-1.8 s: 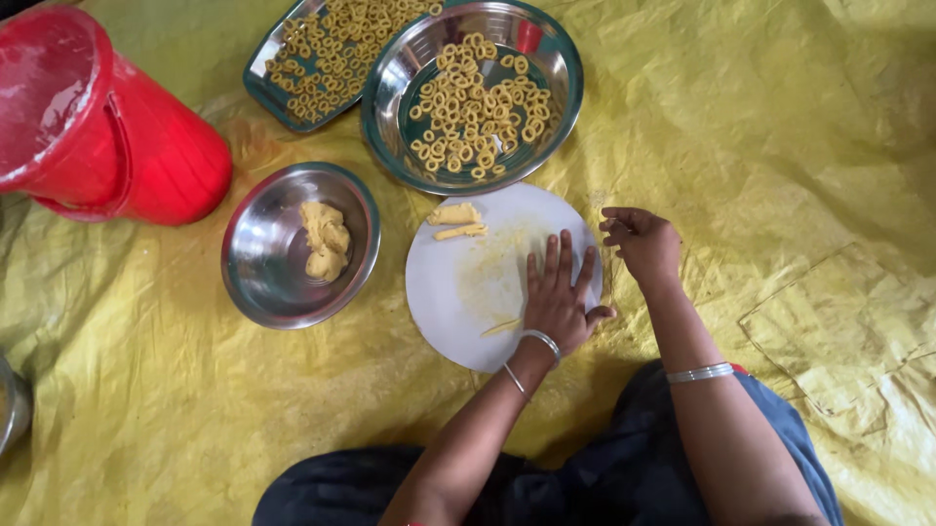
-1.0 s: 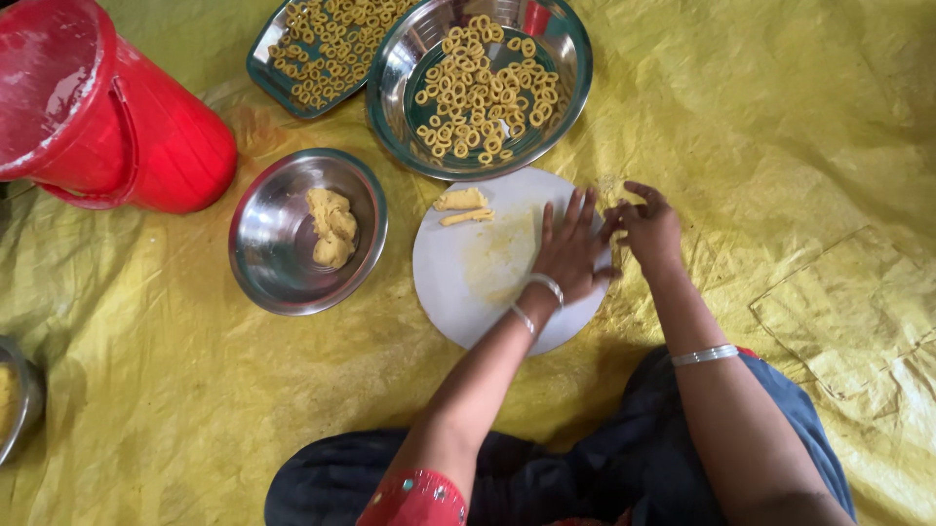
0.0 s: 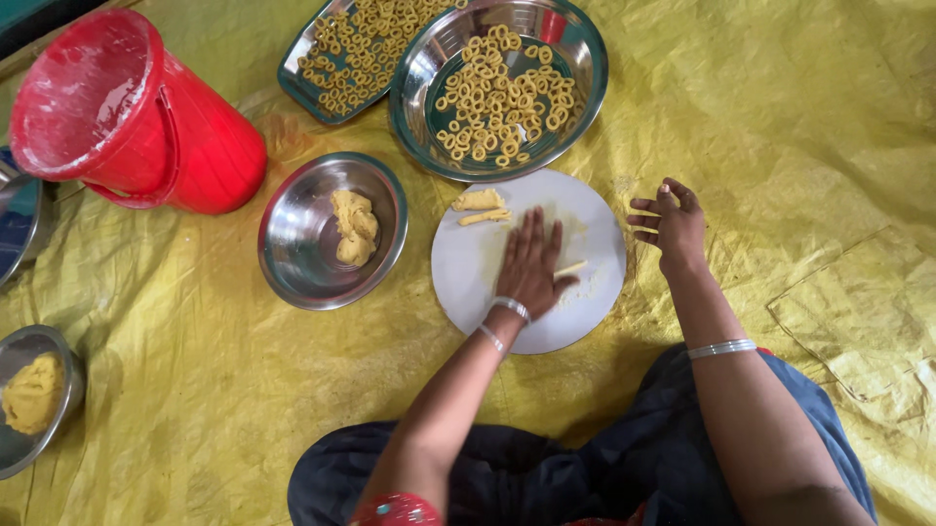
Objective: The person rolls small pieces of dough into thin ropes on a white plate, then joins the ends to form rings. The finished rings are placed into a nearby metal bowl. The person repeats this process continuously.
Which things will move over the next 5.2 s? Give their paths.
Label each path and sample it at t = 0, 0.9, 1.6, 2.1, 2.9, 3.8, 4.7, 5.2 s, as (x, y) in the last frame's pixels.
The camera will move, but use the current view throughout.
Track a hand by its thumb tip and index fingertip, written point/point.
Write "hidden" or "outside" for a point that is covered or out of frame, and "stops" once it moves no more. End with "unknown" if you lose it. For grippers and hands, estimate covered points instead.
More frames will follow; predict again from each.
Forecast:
thin yellow dough rope: (550, 275) (537, 280) (548, 285) (538, 260) (544, 263) (546, 282) (554, 294) (559, 268)
left hand: (581, 279)/(556, 221) (534, 301)/(490, 245) (565, 337)/(529, 282) (535, 238)/(504, 179) (573, 254)/(560, 193) (562, 282)/(542, 226) (567, 289)/(533, 243) (572, 241)/(538, 197)
right hand: (664, 190)/(665, 183) (658, 188)/(654, 184) (655, 190)/(649, 187) (655, 191)/(647, 187) (659, 191)/(647, 190) (652, 194)/(641, 193) (654, 194)/(644, 193) (710, 188)/(692, 184)

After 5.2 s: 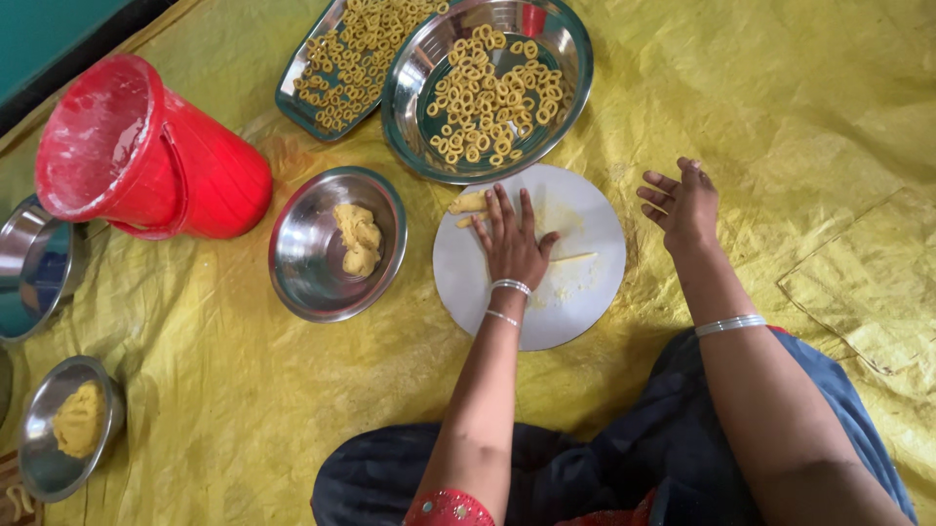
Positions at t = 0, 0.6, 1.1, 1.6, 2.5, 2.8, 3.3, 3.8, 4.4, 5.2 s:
thin yellow dough rope: (550, 262) (546, 279) (560, 265) (491, 283) (508, 245) (504, 247) (506, 248) (514, 252) (525, 273) (548, 266)
left hand: (559, 233)/(522, 193) (466, 296)/(430, 265) (497, 354)/(489, 328) (507, 372)/(502, 362) (497, 240)/(498, 238) (504, 241)/(493, 218) (505, 249)/(496, 222) (515, 250)/(503, 229) (514, 277)/(492, 240) (508, 269)/(509, 246)
right hand: (695, 166)/(680, 163) (586, 222)/(578, 207) (503, 269)/(506, 265) (489, 251)/(488, 240) (521, 256)/(522, 240) (518, 261)/(514, 245) (522, 261)/(518, 249) (524, 260)/(521, 248) (523, 274)/(511, 266) (538, 254)/(533, 245)

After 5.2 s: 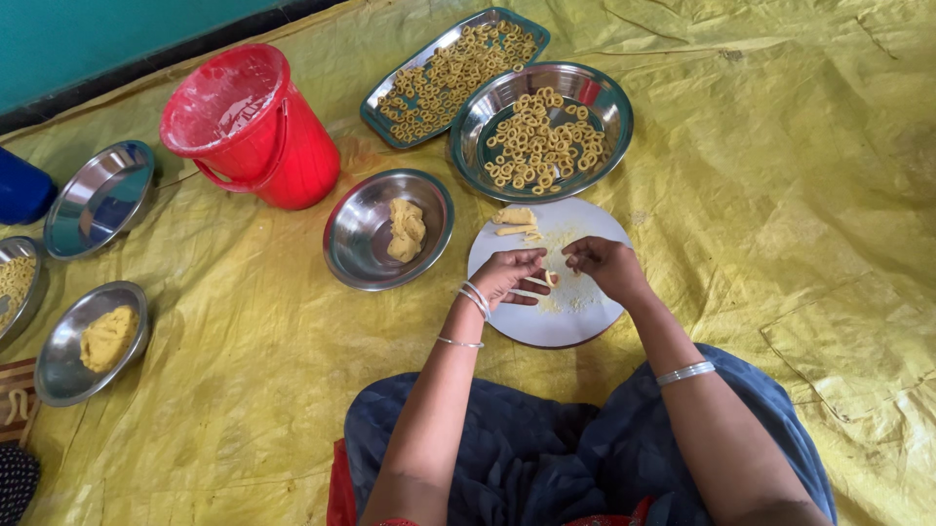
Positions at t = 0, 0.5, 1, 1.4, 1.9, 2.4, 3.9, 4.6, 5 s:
thin yellow dough rope: (575, 275) (579, 286) (582, 284) (581, 277) (556, 273) (548, 256) (557, 289) (547, 297) (519, 154)
left hand: (544, 265)/(545, 252) (549, 273)/(553, 266) (537, 157)/(541, 165) (566, 294)/(577, 314) (540, 270)/(543, 267) (543, 256)/(545, 256) (552, 280)/(554, 267) (539, 278)/(545, 274) (526, 159)/(530, 166)
right hand: (570, 260)/(567, 253) (571, 261)/(568, 253) (573, 268)/(569, 259) (572, 261)/(569, 245) (566, 263)/(562, 251) (556, 263)/(562, 255) (565, 280)/(553, 262) (593, 257)/(583, 258) (598, 268)/(587, 265)

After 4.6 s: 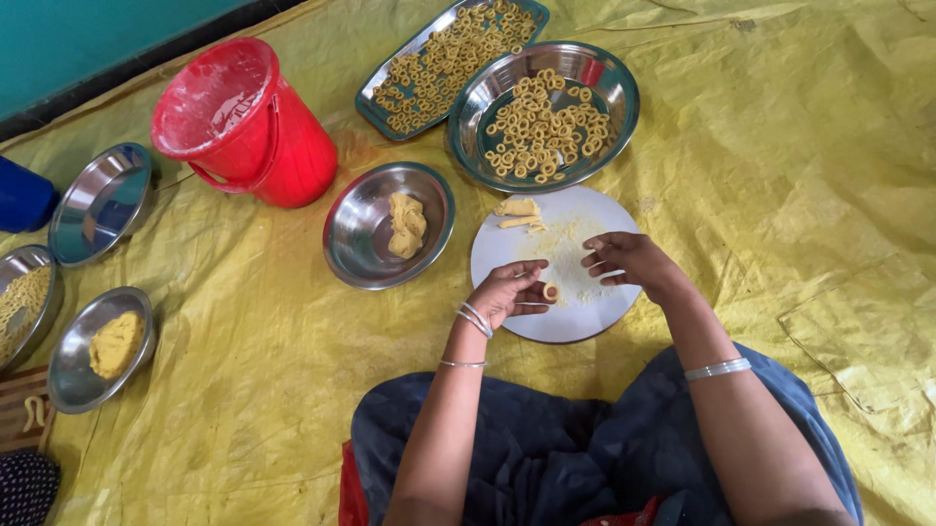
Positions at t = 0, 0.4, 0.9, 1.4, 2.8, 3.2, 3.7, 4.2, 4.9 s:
thin yellow dough rope: (550, 292) (516, 141) hidden hidden hidden hidden hidden hidden hidden
short yellow dough piece: (535, 228) (535, 228) (538, 216) (549, 242) (560, 273) (554, 278) hidden hidden (588, 277)
left hand: (540, 274)/(547, 268) (523, 146)/(528, 153) (537, 234)/(536, 237) (536, 249)/(540, 247) (554, 279)/(557, 273) (553, 291)/(553, 267) (613, 276)/(607, 228) (615, 280)/(604, 230) (583, 313)/(560, 264)
right hand: (596, 249)/(586, 250) (602, 259)/(590, 256) (594, 263)/(588, 265) (569, 275)/(566, 262) (624, 234)/(623, 225) (626, 235)/(625, 226) (648, 241)/(646, 233) (640, 243)/(638, 232) (638, 239)/(636, 229)

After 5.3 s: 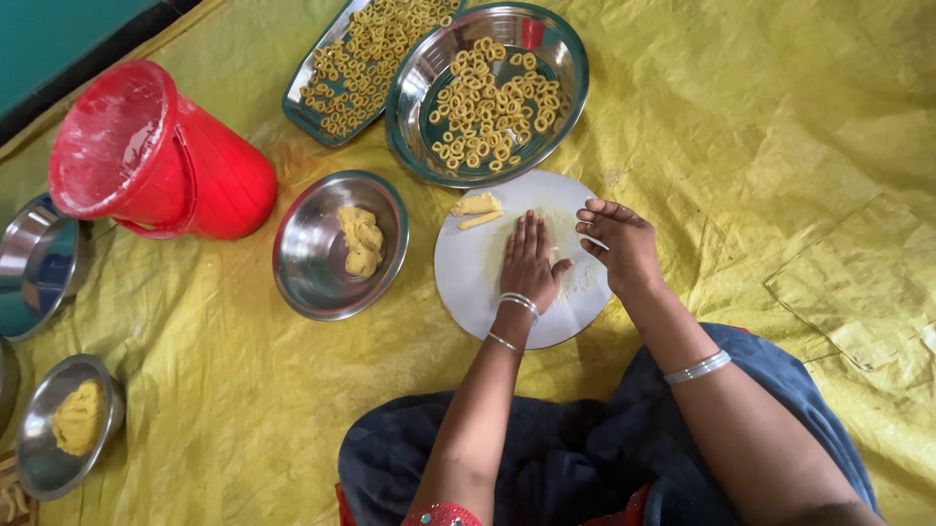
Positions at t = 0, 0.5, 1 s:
left hand: (571, 262)/(538, 220) (570, 287)/(536, 243) (543, 271)/(525, 236)

